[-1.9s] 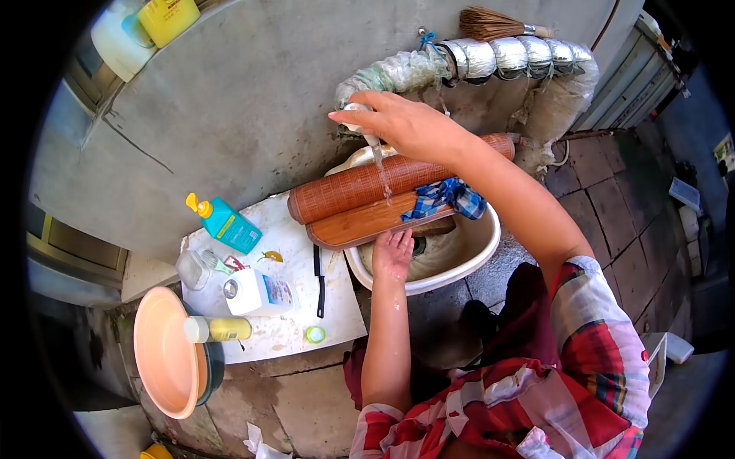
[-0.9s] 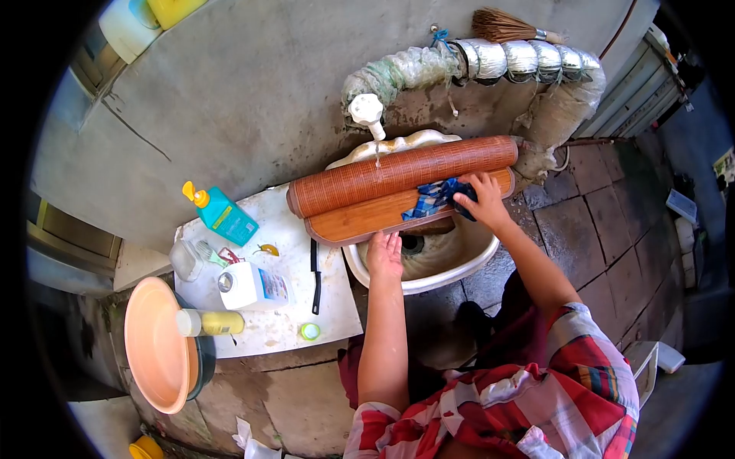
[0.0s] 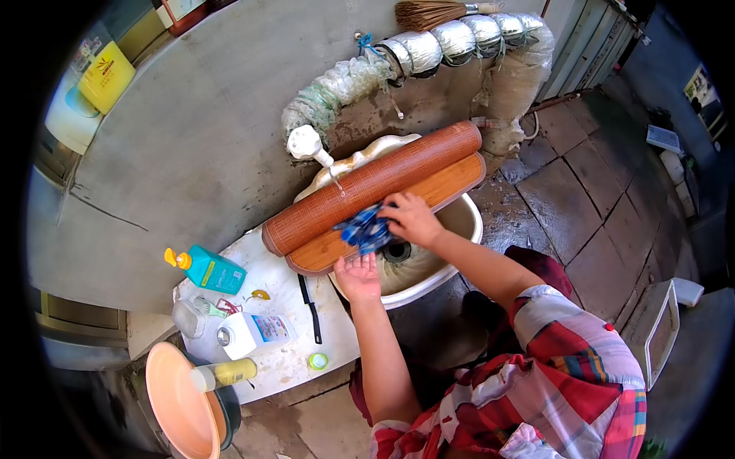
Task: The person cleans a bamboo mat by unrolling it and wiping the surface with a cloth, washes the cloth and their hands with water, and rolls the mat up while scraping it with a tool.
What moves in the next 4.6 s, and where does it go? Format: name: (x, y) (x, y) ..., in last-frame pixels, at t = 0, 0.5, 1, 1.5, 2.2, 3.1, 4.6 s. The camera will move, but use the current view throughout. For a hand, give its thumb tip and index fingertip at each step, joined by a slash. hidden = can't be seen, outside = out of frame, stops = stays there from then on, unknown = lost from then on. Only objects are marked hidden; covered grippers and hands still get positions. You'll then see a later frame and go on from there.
blue plaid cloth: (367, 229) (440, 181) (379, 238) (437, 194) (357, 237) (358, 260) (401, 236)
brown bamboo mat: (377, 200) (375, 201) (383, 218) (383, 219) (383, 217) (383, 208) (382, 210)
left hand: (336, 255)/(347, 245) (363, 240)/(367, 238) (374, 274)/(378, 271) (365, 277)/(363, 272) (344, 292)/(361, 267) (358, 283)/(348, 291) (380, 229)/(395, 221)
right hand: (392, 224)/(383, 216) (442, 191)/(437, 174) (397, 254)/(391, 244) (411, 223)/(409, 199) (376, 243)/(372, 236) (345, 255)/(350, 255) (392, 234)/(387, 229)

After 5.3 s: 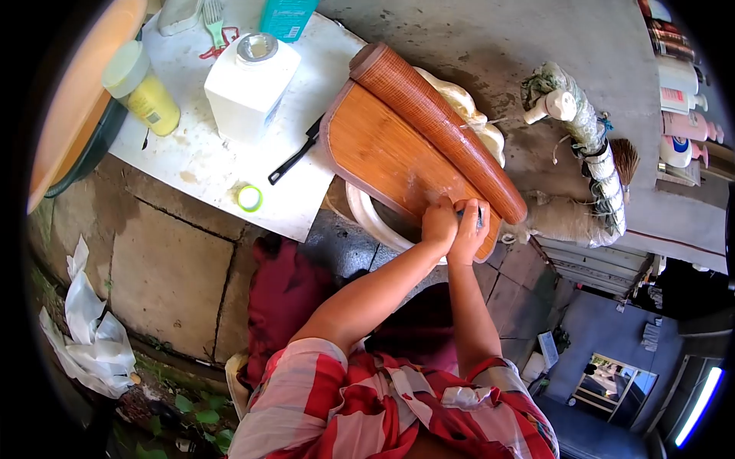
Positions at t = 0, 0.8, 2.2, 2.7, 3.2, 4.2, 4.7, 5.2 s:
blue plaid cloth: (469, 216) (494, 198) (459, 137) (462, 137) (498, 143) (486, 141) (471, 149) (464, 165)
left hand: (449, 197)/(448, 210) (470, 176)/(478, 157) (449, 140)/(435, 124) (447, 130)/(444, 125) (447, 127)/(445, 126) (446, 131)/(451, 131) (462, 145)/(473, 148) (438, 148)/(457, 160)
right hand: (473, 201)/(464, 205) (550, 198)/(533, 197) (554, 102)/(569, 93) (487, 152)/(518, 141) (542, 147)/(537, 141) (539, 141)/(513, 127) (466, 148)/(483, 133) (456, 156)/(458, 157)

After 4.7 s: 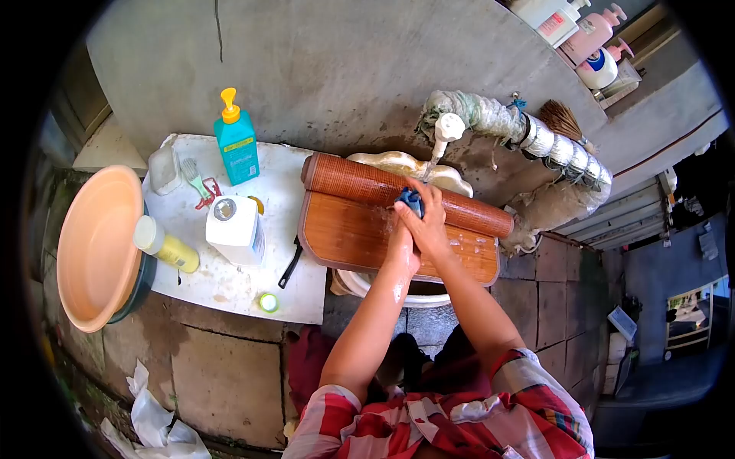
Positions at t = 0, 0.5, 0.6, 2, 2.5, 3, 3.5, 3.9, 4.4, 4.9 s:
blue plaid cloth: (410, 202) (414, 216) (414, 215) (423, 187) (413, 209) (419, 181) (406, 187) (400, 197) (424, 185) (405, 197)
left hand: (402, 203)/(417, 198) (391, 213)/(411, 214) (390, 214)/(409, 214) (406, 215)/(399, 193) (419, 201)/(411, 197) (407, 200)/(384, 187) (386, 202)/(380, 187) (385, 205)/(382, 188) (391, 193)/(400, 180) (384, 195)/(387, 186)
right hand: (400, 206)/(413, 185) (399, 215)/(404, 213) (399, 212)/(403, 212) (453, 179)/(441, 156) (410, 210)/(415, 182) (447, 175)/(443, 170) (421, 186)/(425, 175) (410, 206)/(413, 178) (449, 175)/(446, 169) (408, 208)/(419, 186)

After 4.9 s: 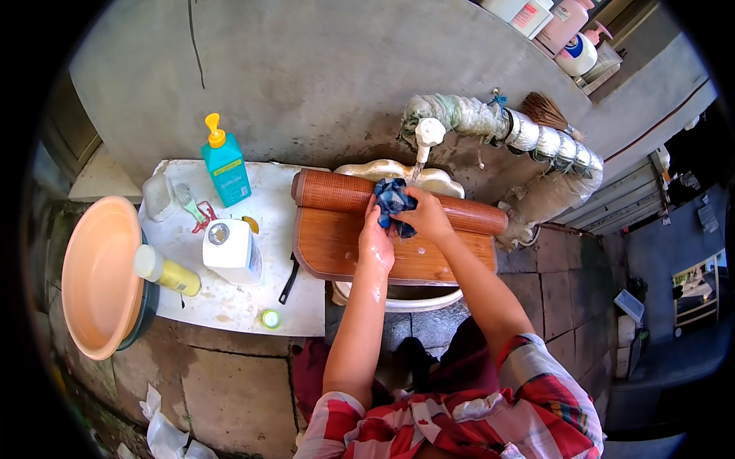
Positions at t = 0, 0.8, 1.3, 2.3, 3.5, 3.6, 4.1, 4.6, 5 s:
blue plaid cloth: (394, 204) (406, 229) (414, 231) (397, 185) (387, 190) (386, 190) (397, 193) stops
left hand: (373, 205)/(376, 195) (393, 224)/(409, 219) (401, 221)/(400, 224) (383, 203)/(359, 203) (346, 215)/(378, 195) (346, 219)/(377, 196) (311, 199)/(346, 162) (312, 197)/(341, 159) unknown
right hand: (398, 215)/(407, 192) (388, 234)/(392, 221) (415, 199)/(400, 209) (422, 180)/(424, 171) (424, 199)/(416, 182) (425, 194)/(425, 183) (417, 196)/(420, 189) (406, 195)/(412, 186) (407, 198)/(414, 188)

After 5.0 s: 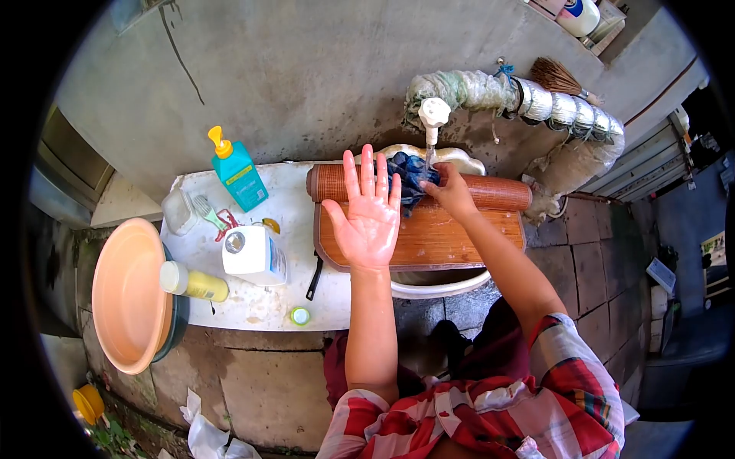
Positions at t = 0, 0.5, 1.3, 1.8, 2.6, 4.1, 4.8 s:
blue plaid cloth: (411, 178) (419, 171) (398, 199) (401, 217) (423, 233) (437, 231) (282, 284)
right hand: (423, 182)/(430, 171) (439, 162)/(448, 152) (461, 137)/(425, 119) (443, 125)/(455, 117) (443, 249)/(442, 231) (443, 225)/(438, 238) (324, 290)/(325, 277)

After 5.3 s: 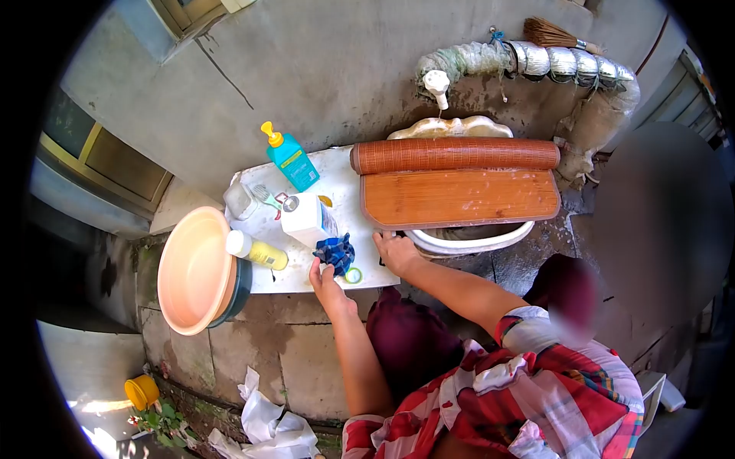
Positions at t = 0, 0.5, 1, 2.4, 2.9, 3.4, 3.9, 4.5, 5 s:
thin black scraping tool: (384, 241) (394, 239) (502, 211) (505, 197) (495, 194) (407, 203) (447, 207) (537, 213) (509, 194)
left hand: (331, 267)/(319, 258) (339, 273)/(325, 266) (372, 241)/(362, 230) (456, 93)/(438, 73) (391, 159)/(372, 148) (375, 218)/(362, 218) (371, 214)/(359, 211) (371, 212)/(363, 204) (359, 213)/(350, 207)
right hand: (386, 248)/(382, 237) (399, 258)/(405, 253) (516, 242)/(516, 235) (516, 219)/(514, 220) (499, 220)/(500, 224) (425, 226)/(427, 232) (458, 234)/(459, 241) (538, 235)/(535, 241) (520, 219)/(520, 224)

